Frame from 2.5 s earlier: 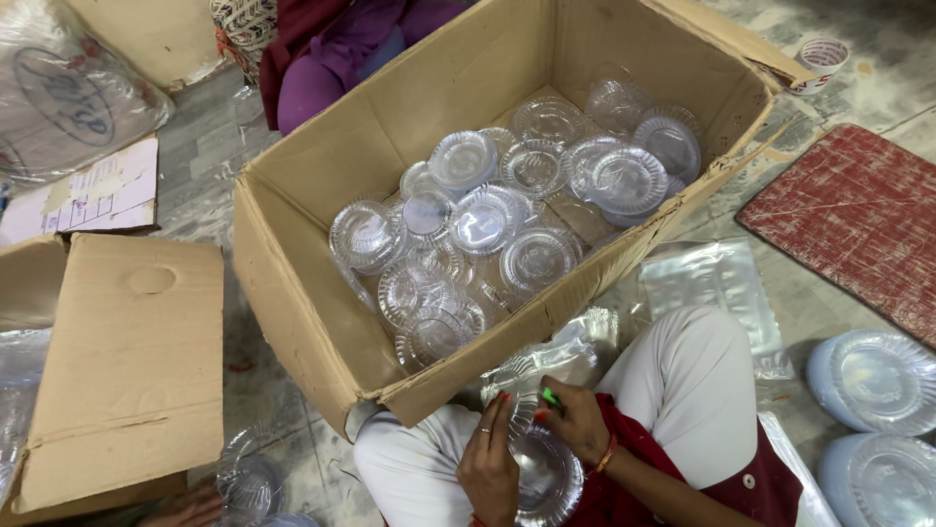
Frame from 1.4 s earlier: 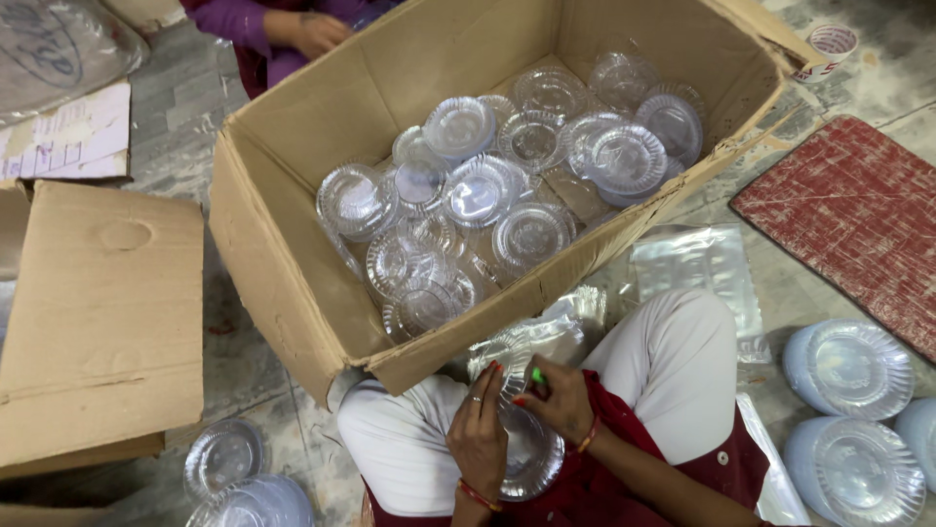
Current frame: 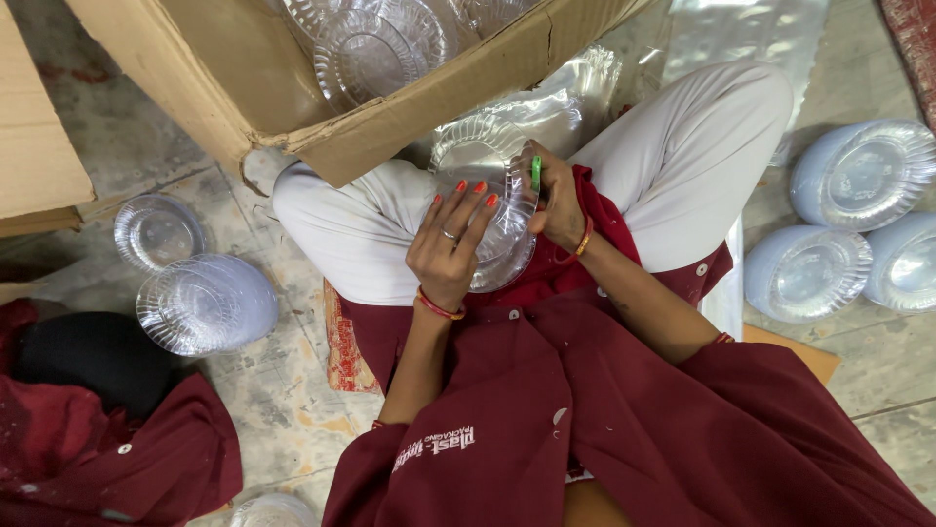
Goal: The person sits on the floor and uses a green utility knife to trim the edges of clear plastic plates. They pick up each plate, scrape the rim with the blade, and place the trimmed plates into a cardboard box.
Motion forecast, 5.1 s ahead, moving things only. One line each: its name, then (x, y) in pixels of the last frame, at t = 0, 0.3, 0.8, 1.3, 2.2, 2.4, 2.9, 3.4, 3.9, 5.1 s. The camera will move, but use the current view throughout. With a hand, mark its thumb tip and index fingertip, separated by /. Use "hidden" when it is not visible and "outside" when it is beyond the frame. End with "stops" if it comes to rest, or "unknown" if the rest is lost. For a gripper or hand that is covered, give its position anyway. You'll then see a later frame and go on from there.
green utility knife: (535, 173) (530, 177) (529, 185) (525, 180) (519, 187) (521, 193) (523, 191) (564, 136) (499, 164) (545, 112)
stack of clear plastic plates: (490, 246) (490, 246) (490, 246) (490, 246) (490, 246) (490, 246) (490, 246) (490, 246) (469, 244) (521, 181)
clear plastic plate: (483, 190) (488, 216) (483, 212) (481, 207) (494, 241) (495, 245) (485, 242) (493, 171) (482, 229) hidden
left hand: (476, 212)/(489, 197) (485, 234)/(489, 227) (479, 242)/(487, 237) (476, 240)/(483, 235) (497, 276)/(502, 273) (496, 278)/(506, 276) (476, 273)/(480, 264) (430, 197)/(422, 163) (419, 246)/(378, 222) (647, 344)/(669, 351)
right hand: (541, 230)/(530, 183) (557, 225)/(520, 186) (533, 212)/(519, 201) (550, 225)/(507, 186) (574, 212)/(497, 193) (567, 215)/(491, 193) (540, 193)/(513, 203) (525, 147)/(528, 141) (485, 195)/(493, 157) (522, 129)/(511, 128)

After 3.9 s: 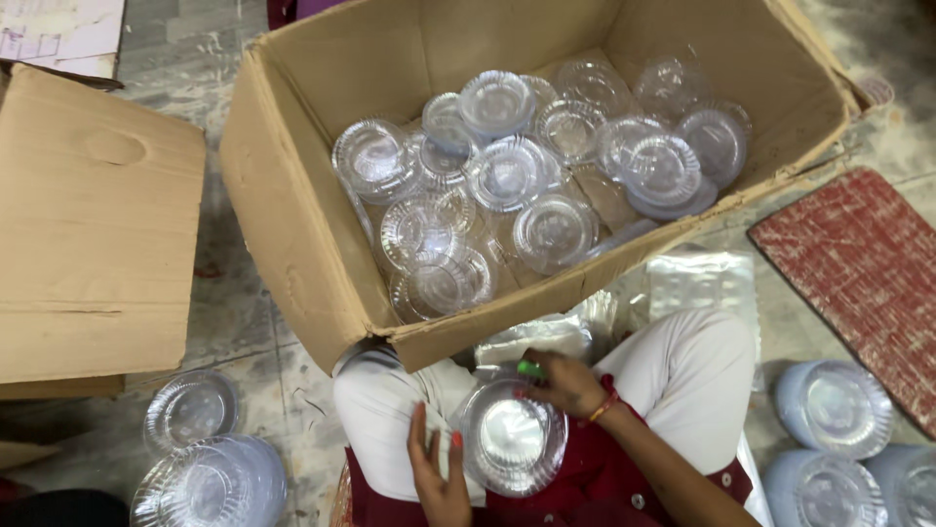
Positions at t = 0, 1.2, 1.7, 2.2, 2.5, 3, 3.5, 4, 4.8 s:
green utility knife: (529, 369) (566, 331) (564, 356) (563, 384) (562, 402) (564, 393) (603, 296) (574, 367) (572, 383)
stack of clear plastic plates: (512, 436) (557, 382) (582, 349) (617, 386) (608, 391) (603, 390) (588, 375) (626, 395) (606, 387)
left hand: (455, 439)/(419, 412) outside (638, 396)/(631, 383) (640, 404)/(631, 364) (631, 426)/(588, 331) (607, 399)/(580, 322) (572, 375)/(559, 333) (601, 404)/(604, 372) (582, 379)/(577, 350)
right hand: (517, 394)/(523, 363) (547, 342)/(537, 341) (602, 347)/(584, 344) (641, 401)/(634, 367) (576, 354)/(548, 325) (580, 366)/(552, 336) (602, 298)/(573, 298) (617, 301)/(585, 294) (604, 320)/(579, 312)

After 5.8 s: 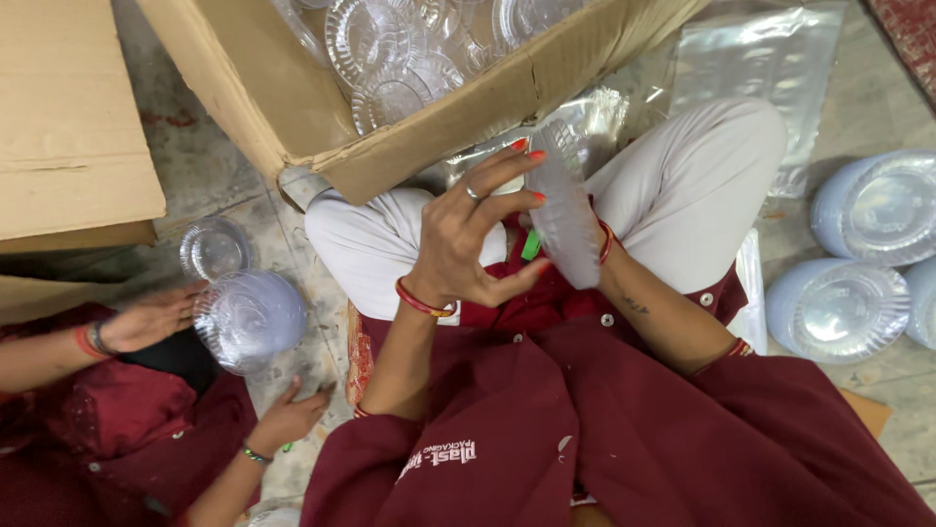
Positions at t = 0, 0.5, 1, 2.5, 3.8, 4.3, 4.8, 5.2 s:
green utility knife: (531, 244) (543, 247) (531, 263) (530, 263) (526, 267) (521, 271) (525, 265) (551, 179)
stack of clear plastic plates: (563, 212) (591, 211) (594, 207) (588, 209) (577, 218) (573, 227) (575, 224) (519, 216)
left hand: (539, 255)/(531, 203) (574, 265)/(542, 221) (581, 255)/(549, 208) (584, 246)/(570, 175) (578, 249)/(557, 185) (572, 252)/(552, 191) (575, 248)/(558, 185) (538, 259)/(495, 182)
right hand: (533, 180)/(521, 168) (534, 210)/(529, 194) (534, 214)/(528, 190) (535, 224)/(529, 186) (536, 209)/(513, 189) (540, 198)/(514, 186) (520, 242)/(513, 201) (529, 174)/(511, 176)

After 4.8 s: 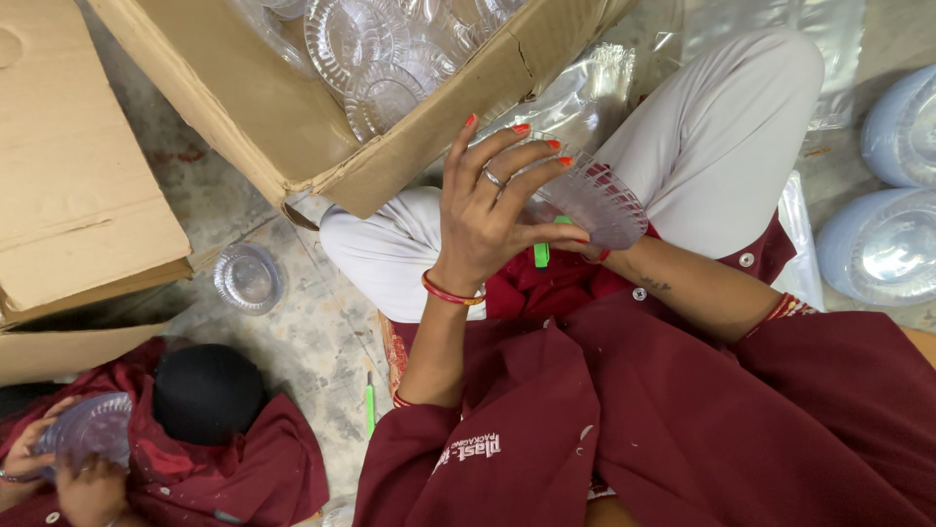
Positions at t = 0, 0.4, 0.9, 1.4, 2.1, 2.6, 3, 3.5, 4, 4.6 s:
green utility knife: (544, 247) (559, 153) (589, 160) (567, 184) (533, 179) (534, 189) (533, 191) (524, 195) (523, 195) (587, 153)
stack of clear plastic plates: (588, 199) (526, 200) (509, 192) (483, 204) (489, 201) (492, 198) (487, 197) (486, 195) (483, 201) (485, 219)
left hand: (587, 229)/(559, 165) (547, 247)/(490, 173) (483, 226)/(447, 192) (452, 222)/(432, 197) (472, 230)/(481, 201) (473, 233)/(487, 195) (478, 223)/(488, 191) (476, 223)/(487, 187) (477, 218)/(486, 186) (451, 223)/(436, 193)
right hand: (535, 224)/(523, 183) (534, 152)/(517, 156) (557, 151)/(556, 166) (574, 146)/(538, 163) (506, 200)/(528, 195) (500, 202)/(532, 196) (491, 223)/(529, 190) (491, 217)/(527, 202) (494, 216)/(522, 197) (541, 188)/(563, 150)

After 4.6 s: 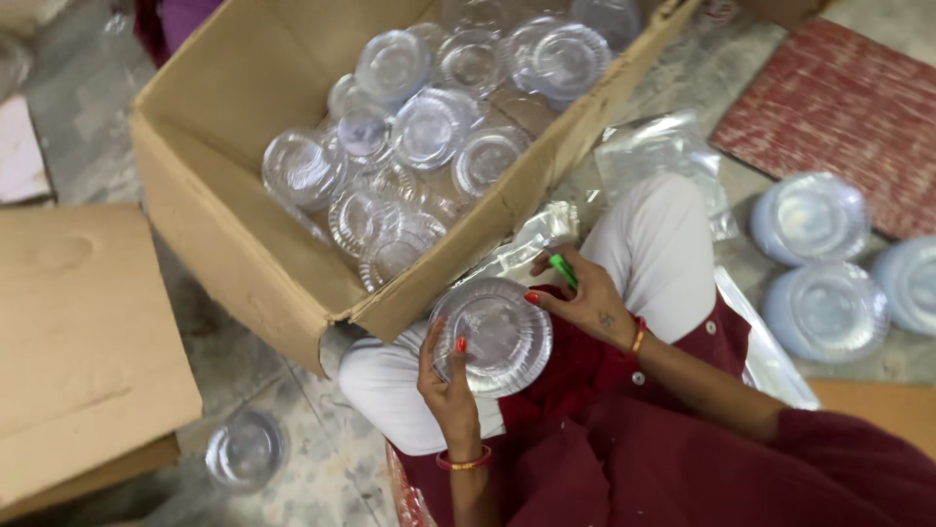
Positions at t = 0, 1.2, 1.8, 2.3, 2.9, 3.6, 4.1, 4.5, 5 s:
green utility knife: (563, 269) (590, 317) (433, 11) (510, 53) outside (534, 237) (722, 143) (577, 259) (495, 281)
stack of clear plastic plates: (490, 337) (527, 345) (223, 258) (224, 272) (223, 262) (446, 200) (430, 205) (419, 214) (440, 207)
clear plastic plate: (472, 62) (472, 62) (472, 62) (477, 60) (386, 7) (436, 218) (594, 53) (463, 180) (418, 219)
left hand: (460, 345)/(443, 321) (490, 348)/(471, 320) (246, 284)/(222, 265) (240, 302)/(242, 286) (241, 289)/(228, 289) (389, 234)/(418, 220) (386, 252)/(395, 238) (379, 255)/(387, 230) (387, 265)/(388, 245)
right hand: (533, 301)/(543, 271) (551, 342)/(549, 310) (408, 39)/(426, 45) (505, 94)/(484, 65) outside (499, 239)/(492, 228) (666, 122)/(703, 94) (528, 238)/(515, 232) (474, 267)/(459, 268)

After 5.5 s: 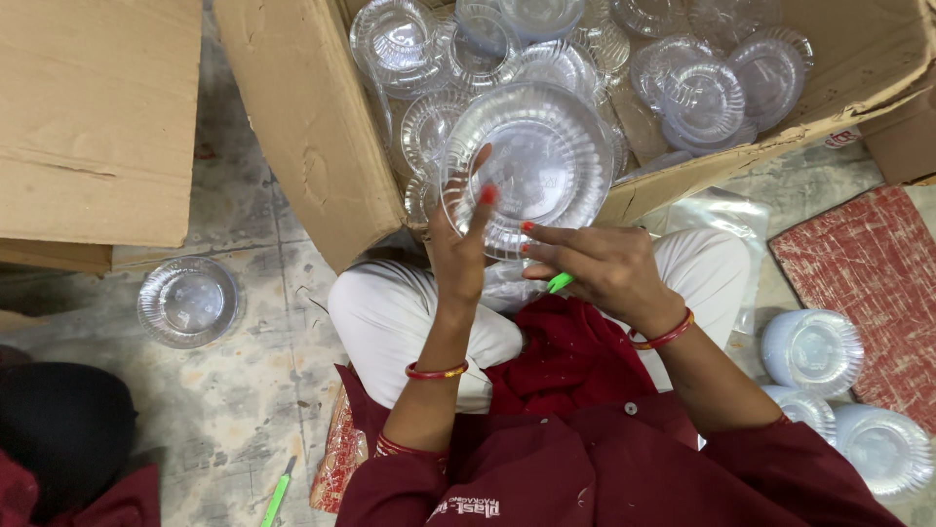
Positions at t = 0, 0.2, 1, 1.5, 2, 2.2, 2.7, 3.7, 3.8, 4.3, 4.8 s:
green utility knife: (562, 281) (645, 266) (503, 113) outside outside outside (469, 22) (471, 133) (471, 132) (514, 92) (558, 1)
stack of clear plastic plates: (526, 170) (491, 151) (283, 69) (323, 57) (344, 51) (340, 54) (366, 57) (314, 78) (309, 80) (313, 84) (320, 82)
clear plastic plate: hidden hidden (458, 147) outside (366, 37) (343, 52) hidden hidden hidden hidden hidden
clear plastic plate: hidden hidden hidden outside outside outside (373, 50) hidden hidden hidden hidden
clear plastic plate: hidden hidden hidden hidden hidden hidden hidden (459, 120) (459, 120) (475, 115) (494, 35)
left hand: (481, 202)/(473, 163) (460, 175)/(430, 135) (281, 109)/(256, 96) (318, 83)/(233, 55) (330, 70)/(265, 46) (316, 68)/(262, 44) (300, 75)/(271, 46) unknown
right hand: (530, 273)/(538, 249) (591, 225)/(598, 205) (481, 142)/(500, 126) outside outside outside (437, 19)/outside (464, 164)/(478, 153) (463, 162)/(475, 153) (503, 108)/(506, 104) (536, 5)/(542, 5)

